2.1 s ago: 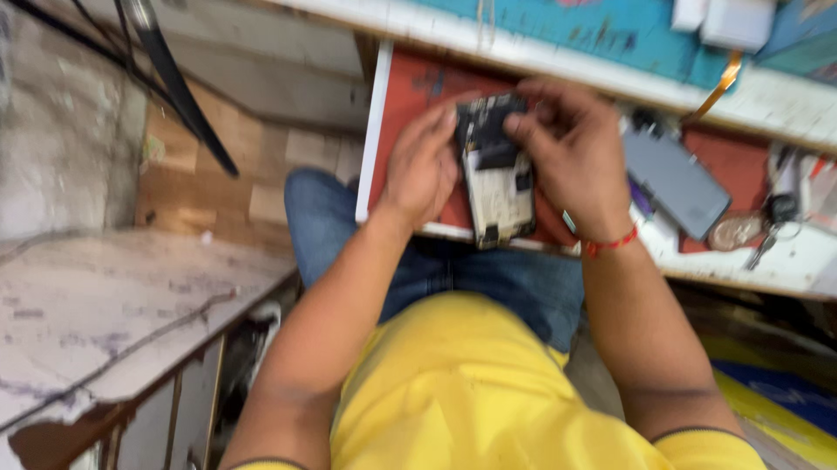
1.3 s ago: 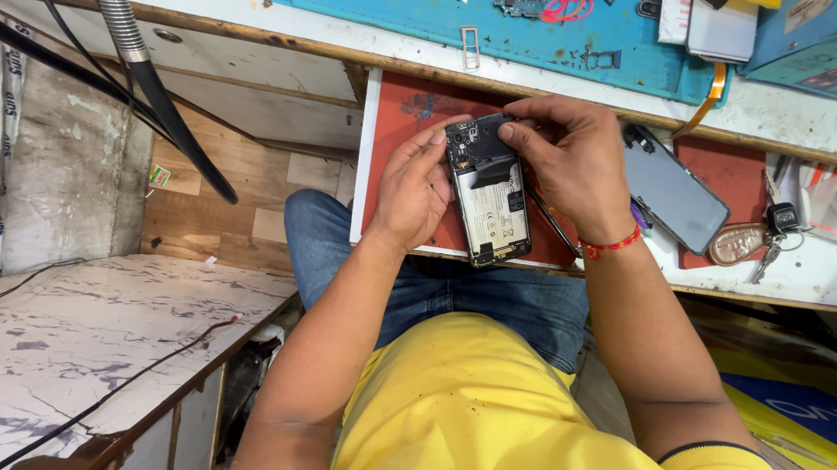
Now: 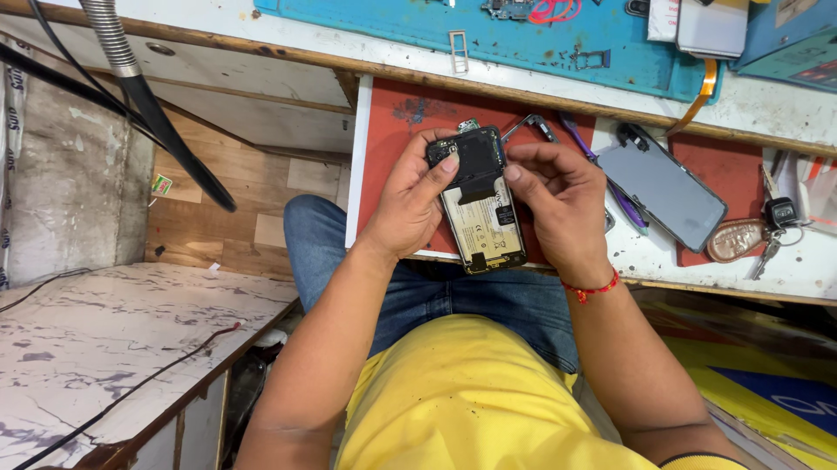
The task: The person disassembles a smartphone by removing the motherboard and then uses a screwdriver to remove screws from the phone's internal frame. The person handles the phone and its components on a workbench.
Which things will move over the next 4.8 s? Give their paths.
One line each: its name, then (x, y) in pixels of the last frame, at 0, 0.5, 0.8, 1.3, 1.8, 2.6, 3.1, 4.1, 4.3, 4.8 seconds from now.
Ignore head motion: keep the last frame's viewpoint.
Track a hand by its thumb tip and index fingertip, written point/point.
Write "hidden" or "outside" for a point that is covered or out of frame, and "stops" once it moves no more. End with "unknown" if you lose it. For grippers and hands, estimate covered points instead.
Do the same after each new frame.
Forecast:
opened smartphone body: (477, 201) (475, 208) (476, 208) (481, 208) (484, 211) (462, 195) (436, 178) (447, 183) (447, 183) (454, 177)
black motherboard cover plate: (468, 159) (466, 167) (467, 167) (476, 164) (480, 167) (459, 146) (415, 133) (430, 138) stops
left hand: (450, 158)/(457, 138) (475, 177)/(461, 148) (475, 177)/(461, 151) (465, 170)/(467, 141) (455, 166)/(470, 147) (447, 160)/(471, 146) (404, 143)/(422, 102) (393, 143)/(445, 114) (395, 145)/(435, 122) (424, 144)/(411, 118)
right hand: (511, 174)/(512, 155) (510, 176)/(524, 153) (510, 180)/(519, 160) (514, 174)/(542, 160) (505, 161)/(501, 148) (488, 149)/(491, 131) (535, 248)/(581, 183) (507, 231)/(529, 176) (520, 226)/(544, 183) (472, 249)/(499, 202)

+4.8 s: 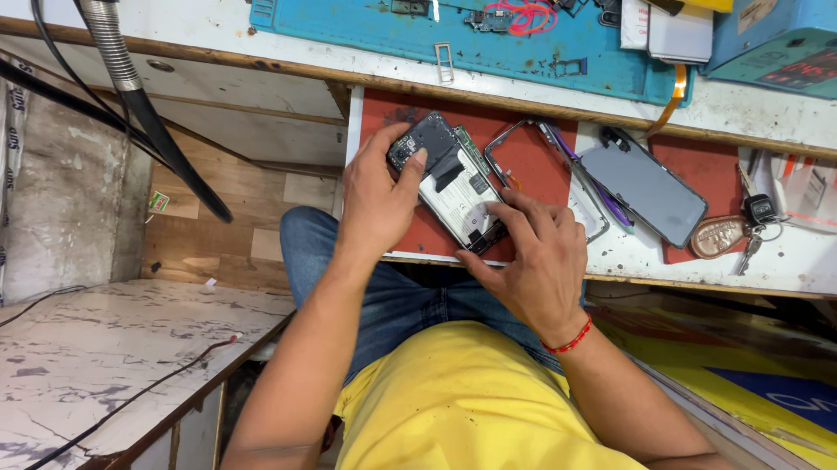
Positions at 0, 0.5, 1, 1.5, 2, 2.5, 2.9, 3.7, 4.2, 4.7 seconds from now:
opened smartphone body: (449, 185) (470, 199) (472, 196) (465, 192) (465, 192) (465, 192) (458, 192) (455, 180) stops
black motherboard cover plate: (426, 148) (445, 161) (446, 157) (429, 137) (422, 43) (402, 44) stops
phone outer rim frame: (545, 183) (545, 183) (545, 187) (523, 190) (473, 176) (449, 190) (440, 195) (426, 177) (422, 174) (419, 174)
left hand: (420, 155)/(406, 130) (455, 197)/(426, 139) (448, 200)/(432, 157) (430, 152)/(424, 143) (423, 66)/(412, 33) (415, 162)/(408, 146) (415, 159)/(413, 152) stops
right hand: (467, 255)/(492, 209) (483, 265)/(511, 215) (550, 248)/(567, 214) (537, 250)/(544, 243) (487, 235)/(494, 232) (472, 248)/(477, 240) (454, 236)/(460, 206) (442, 216)/(439, 189) (440, 216)/(435, 186) (442, 217)/(442, 182)

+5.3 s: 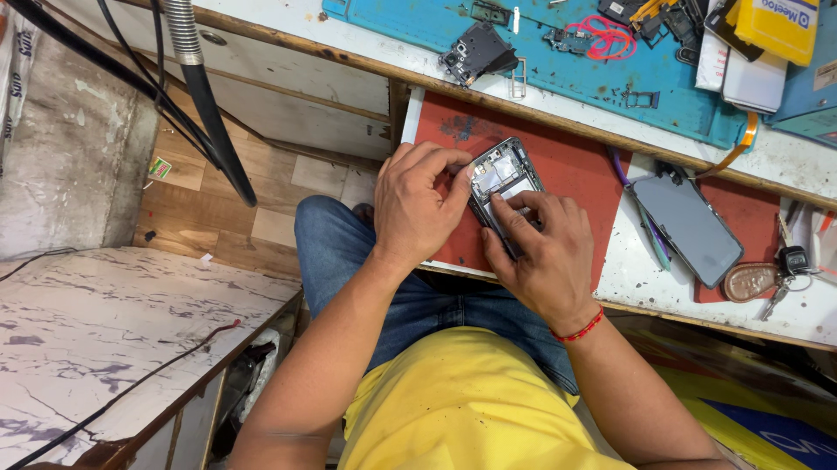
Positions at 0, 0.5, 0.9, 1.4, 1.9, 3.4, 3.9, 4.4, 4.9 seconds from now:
black motherboard cover plate: (477, 52) (477, 52) (477, 52) (477, 52) (475, 55) (497, 169) stops
left hand: (470, 170)/(467, 163) (470, 172)/(467, 164) (469, 169)/(467, 163) (472, 168)/(465, 160) (476, 90)/(449, 42) (471, 207)/(466, 161) (469, 198)/(467, 165) (471, 197)/(472, 160) (471, 165)/(470, 152)
right hand: (486, 233)/(490, 198) (482, 231)/(488, 199) (475, 230)/(486, 199) (497, 256)/(552, 184) (502, 249)/(562, 187) (505, 249)/(567, 191) (504, 250)/(564, 192) (504, 250)/(564, 192) (497, 248)/(559, 190)

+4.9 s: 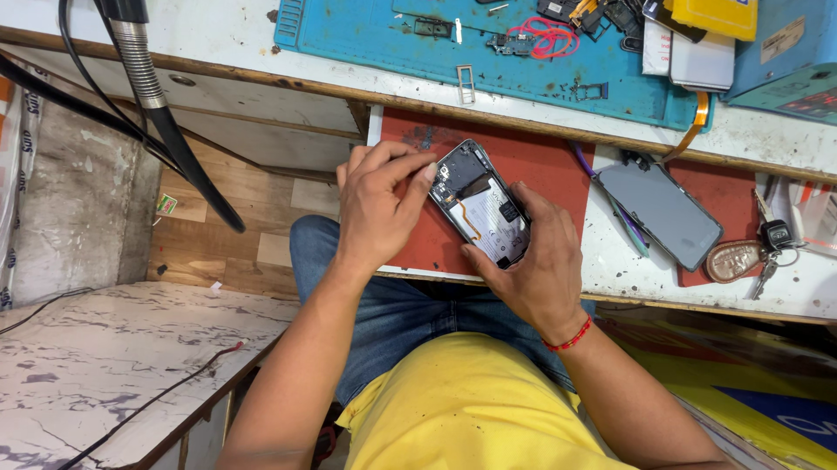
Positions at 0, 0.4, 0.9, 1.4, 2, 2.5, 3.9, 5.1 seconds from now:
opened smartphone body: (481, 206) (480, 208) (479, 203) (488, 211) (493, 215) (505, 254) (493, 203) (521, 225)
black motherboard cover plate: (459, 174) (458, 176) (462, 171) (466, 173) (478, 181) hidden (449, 196) hidden
phone outer rim frame: (481, 206) (480, 208) (479, 203) (488, 211) (493, 215) (503, 244) (494, 198) (521, 221)
left hand: (433, 172)/(432, 159) (433, 175)/(435, 165) (446, 170)/(443, 157) (443, 174)/(447, 156) (475, 165)/(455, 162) (521, 241)/(496, 221) (426, 196)/(430, 168) (487, 255)/(484, 202)
right hand: (470, 249)/(519, 186) (467, 254)/(518, 190) (467, 249)/(503, 198) (499, 285)/(543, 231) (494, 284)/(541, 236) (526, 227)/(515, 214) (526, 219)/(530, 199) (564, 243)/(570, 214)

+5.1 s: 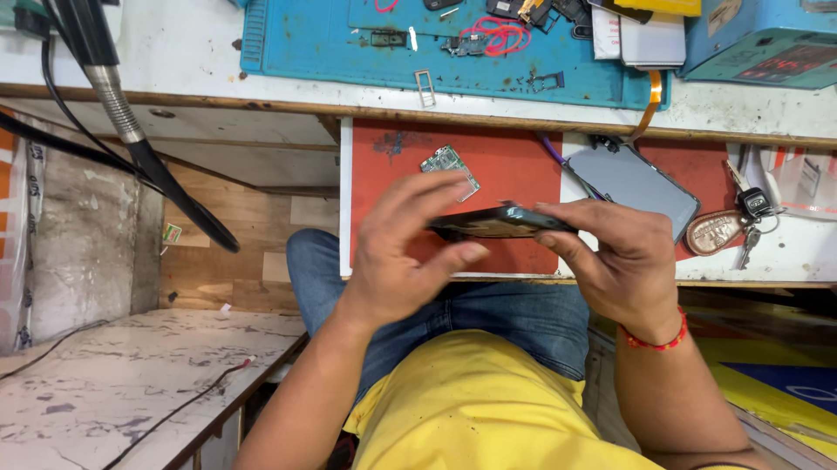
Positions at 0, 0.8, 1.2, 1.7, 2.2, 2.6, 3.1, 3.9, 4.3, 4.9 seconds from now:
opened smartphone body: (502, 223) (481, 230) (450, 227) (476, 229) (487, 236) (501, 244) (502, 281) (505, 245) (489, 221) (439, 224)
black motherboard cover plate: hidden hidden hidden hidden hidden hidden hidden hidden (503, 199) (399, 197)
phone outer rim frame: (502, 219) (481, 228) (450, 224) (476, 226) (487, 235) (501, 244) (502, 281) (505, 245) (489, 221) (439, 224)
left hand: (467, 256)/(459, 205) (464, 235)/(463, 217) (421, 227)/(412, 212) (458, 235)/(445, 213) (464, 240)/(457, 229) (499, 267)/(490, 230) (513, 290)/(505, 268) (489, 253)/(487, 236) (451, 208)/(461, 196) (385, 236)/(393, 217)
right hand: (546, 238)/(548, 209) (504, 241)/(500, 214) (480, 257)/(487, 199) (509, 235)/(501, 211) (522, 238)/(515, 208) (534, 254)/(526, 233) (508, 287)/(508, 266) (523, 243)/(513, 228) (553, 203)/(541, 180) (497, 257)/(486, 222)

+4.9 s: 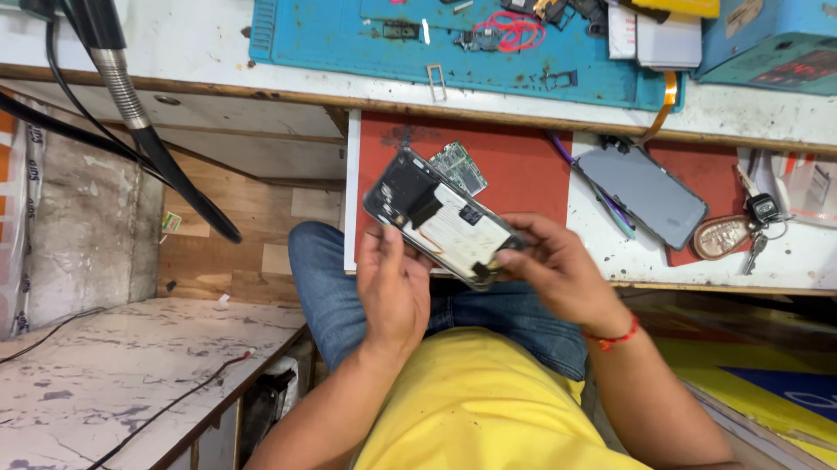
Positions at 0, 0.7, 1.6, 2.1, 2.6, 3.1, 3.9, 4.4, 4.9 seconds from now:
opened smartphone body: (445, 219) (544, 224) (489, 196) (503, 197) (503, 197) (577, 211) (817, 411) (613, 217) (468, 220)
black motherboard cover plate: (404, 192) (494, 208) (444, 187) (462, 187) (462, 187) (538, 192) (809, 393) (594, 200) (428, 215)
phone outer rim frame: (445, 219) (544, 224) (489, 196) (503, 197) (503, 197) (577, 211) (817, 411) (613, 217) (468, 220)
green circuit board: (458, 168) (458, 167) (383, 157) (400, 154) stops
grey phone back cover: (642, 192) (642, 192) (642, 192) (642, 192) (682, 180) (745, 243) stops
left hand: (390, 232)/(398, 212) (453, 188)/(445, 150) (409, 191)/(400, 162) (454, 226)/(440, 189) (456, 232)/(441, 198) (519, 230)/(512, 195) (216, 178)/(199, 169) (94, 389)/(93, 395) (124, 454)/(127, 451)
right hand: (503, 254)/(492, 218) (612, 235)/(594, 206) (548, 197)/(542, 170) (750, 216)/(756, 197) (698, 220)/(705, 196) (636, 250)/(654, 223) (738, 394)/(806, 387) (598, 249)/(644, 211) (487, 228)/(508, 195)

